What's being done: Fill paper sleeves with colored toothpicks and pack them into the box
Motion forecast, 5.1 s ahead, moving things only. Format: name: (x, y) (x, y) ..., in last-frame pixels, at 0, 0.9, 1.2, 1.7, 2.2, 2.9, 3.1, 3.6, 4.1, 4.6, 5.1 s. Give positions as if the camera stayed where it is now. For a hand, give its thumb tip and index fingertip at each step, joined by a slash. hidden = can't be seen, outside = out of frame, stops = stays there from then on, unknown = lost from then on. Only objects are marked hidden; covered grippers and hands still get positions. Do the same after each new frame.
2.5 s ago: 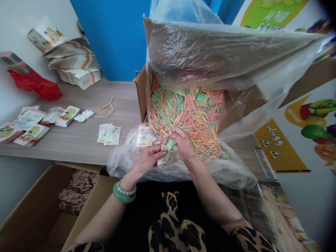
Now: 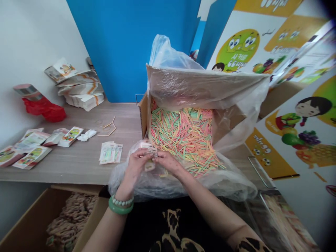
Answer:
small printed clear sleeve: (150, 158) (149, 159) (146, 161) (158, 164) (148, 161) (154, 169) stops
bunch of colored sticks: hidden hidden (169, 139) hidden hidden (161, 154) (158, 155) (159, 158) stops
left hand: (152, 153)/(150, 152) (154, 158)/(152, 160) (150, 157)/(150, 157) (157, 164)/(158, 157) (147, 158)/(148, 156) (157, 166)/(149, 173) (157, 166)/(149, 173) (161, 165)/(156, 171) (157, 165)/(154, 172) (159, 166)/(150, 174) (159, 165)/(153, 173)
right hand: (154, 155)/(153, 158) (169, 136)/(168, 132) (167, 135)/(168, 137) (151, 168)/(147, 169) (154, 167)/(151, 168) (162, 145)/(162, 144) (159, 147)/(157, 147) (162, 151)/(158, 153) (162, 149)/(160, 150) (160, 147)/(160, 147) (159, 151)/(156, 152)

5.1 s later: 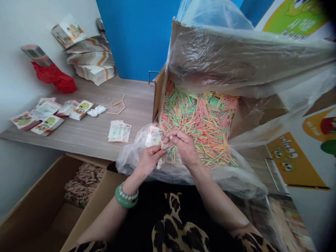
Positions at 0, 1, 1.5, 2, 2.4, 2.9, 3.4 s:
small printed clear sleeve: (162, 154) (171, 149) (171, 150) (168, 150) (164, 145) (163, 145) (120, 131)
left hand: (168, 151)/(161, 158) (168, 144)/(170, 146) (172, 150)/(172, 143) unknown
right hand: (171, 137)/(167, 137) (178, 135)/(173, 132) (176, 137)/(172, 136) (167, 140)/(161, 139) (170, 142)/(167, 136) (169, 147)/(172, 151) (176, 151)/(174, 154)

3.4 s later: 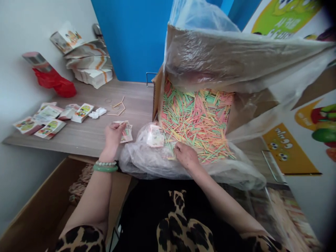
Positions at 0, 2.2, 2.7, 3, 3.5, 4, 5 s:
small printed clear sleeve: (155, 137) (142, 125) (179, 152) (185, 159) (178, 150) (177, 156) (177, 152)
left hand: (125, 126)/(125, 131) (141, 125)/(143, 132) (182, 145)/(183, 143) (189, 153)/(189, 148) (180, 146)/(173, 144) (177, 151)/(172, 149) (175, 153)/(172, 157)
right hand: (177, 147)/(175, 150) (182, 117)/(179, 117) (174, 149)/(169, 149) (176, 156)/(171, 158) (184, 152)/(180, 148) (191, 151)/(187, 150) (191, 142)/(188, 142)

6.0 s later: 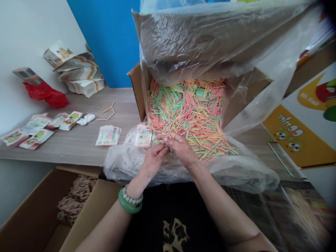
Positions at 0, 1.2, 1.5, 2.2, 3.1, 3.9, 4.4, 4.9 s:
small printed clear sleeve: (166, 148) (132, 146) (106, 139) (100, 139) stops
small printed clear sleeve: hidden hidden (143, 137) (142, 135) (147, 140) (147, 144) (148, 145) (142, 147)
left hand: (171, 147)/(169, 154) (130, 140)/(132, 141) (105, 129)/(107, 134) (132, 137)/(134, 136) (150, 137)/(149, 131) (148, 141)/(147, 139) (149, 142)/(148, 140) (142, 141)/(142, 139)
right hand: (165, 138)/(163, 143) (138, 148)/(143, 154) (148, 137)/(151, 137) (147, 137)/(150, 133) (174, 123)/(170, 119) (172, 122)/(171, 119) (165, 117)/(162, 117) (168, 115)/(165, 115)

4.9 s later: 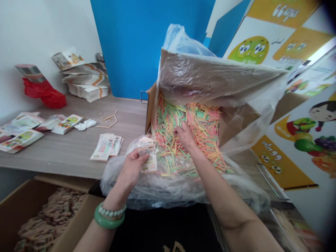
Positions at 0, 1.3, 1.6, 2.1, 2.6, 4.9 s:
small printed clear sleeve: (148, 159) (155, 168) (155, 167) (159, 167) (152, 157) (104, 146)
bunch of colored sticks: (177, 132) (168, 150) (162, 153) (162, 158) (152, 158) hidden
left hand: (151, 153)/(149, 151) (158, 162)/(151, 169) (161, 162)/(154, 169) (164, 161)/(161, 165) (153, 151)/(153, 156) (144, 146)/(141, 145)
right hand: (175, 130)/(172, 129) (173, 138)/(173, 141) (166, 141)/(165, 144) (165, 148)/(164, 152) (158, 157)/(156, 157) (177, 126)/(176, 127)

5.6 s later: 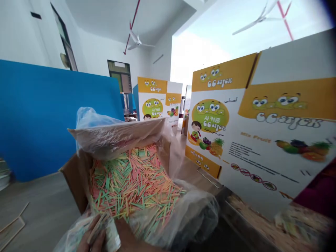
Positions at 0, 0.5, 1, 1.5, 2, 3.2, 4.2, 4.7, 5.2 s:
small printed clear sleeve: (80, 244) (90, 238) (90, 244) outside outside (96, 249) outside outside outside
small printed clear sleeve: hidden hidden hidden hidden (73, 246) (73, 246) (73, 246) (78, 242) (75, 239)
bunch of colored sticks: hidden hidden (116, 226) (111, 240) (101, 222) (95, 249) hidden hidden hidden

